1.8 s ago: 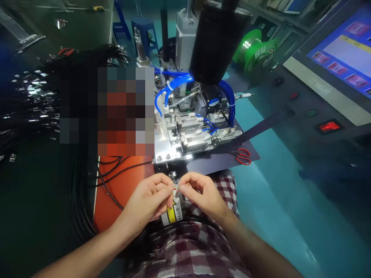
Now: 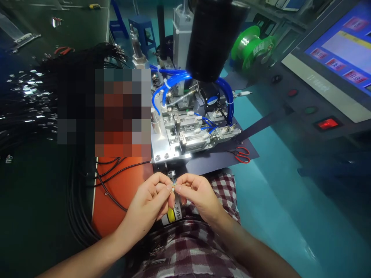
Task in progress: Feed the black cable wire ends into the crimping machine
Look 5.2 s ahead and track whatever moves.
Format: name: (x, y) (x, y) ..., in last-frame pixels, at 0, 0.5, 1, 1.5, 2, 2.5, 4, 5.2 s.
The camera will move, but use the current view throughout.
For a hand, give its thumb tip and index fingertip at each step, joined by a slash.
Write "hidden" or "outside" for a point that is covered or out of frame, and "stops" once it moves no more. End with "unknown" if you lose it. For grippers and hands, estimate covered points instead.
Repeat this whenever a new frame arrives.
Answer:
black cable with stripped wire ends: (173, 188) (173, 188) (173, 188) (174, 188) (173, 189) (174, 188) (175, 186) (173, 173)
left hand: (175, 184)/(172, 190) (176, 185)/(172, 190) (176, 183)/(172, 189) (176, 184)/(172, 194) (175, 184)/(172, 192) (174, 183)/(172, 191) (174, 185)/(172, 188) (163, 182)/(172, 174)
right hand: (174, 188)/(177, 189) (174, 187)/(177, 188) (174, 186)/(177, 188) (176, 186)/(178, 189) (175, 188)/(177, 190) (175, 188)/(177, 190) (176, 185)/(179, 193) (175, 170)/(178, 175)

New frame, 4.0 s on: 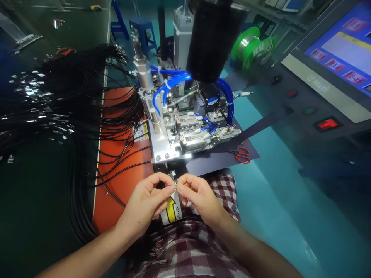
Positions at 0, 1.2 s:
black cable with stripped wire ends: (176, 186) (174, 173)
left hand: (174, 185)/(173, 188) (163, 182)/(172, 174)
right hand: (176, 185)/(180, 192) (176, 170)/(178, 175)

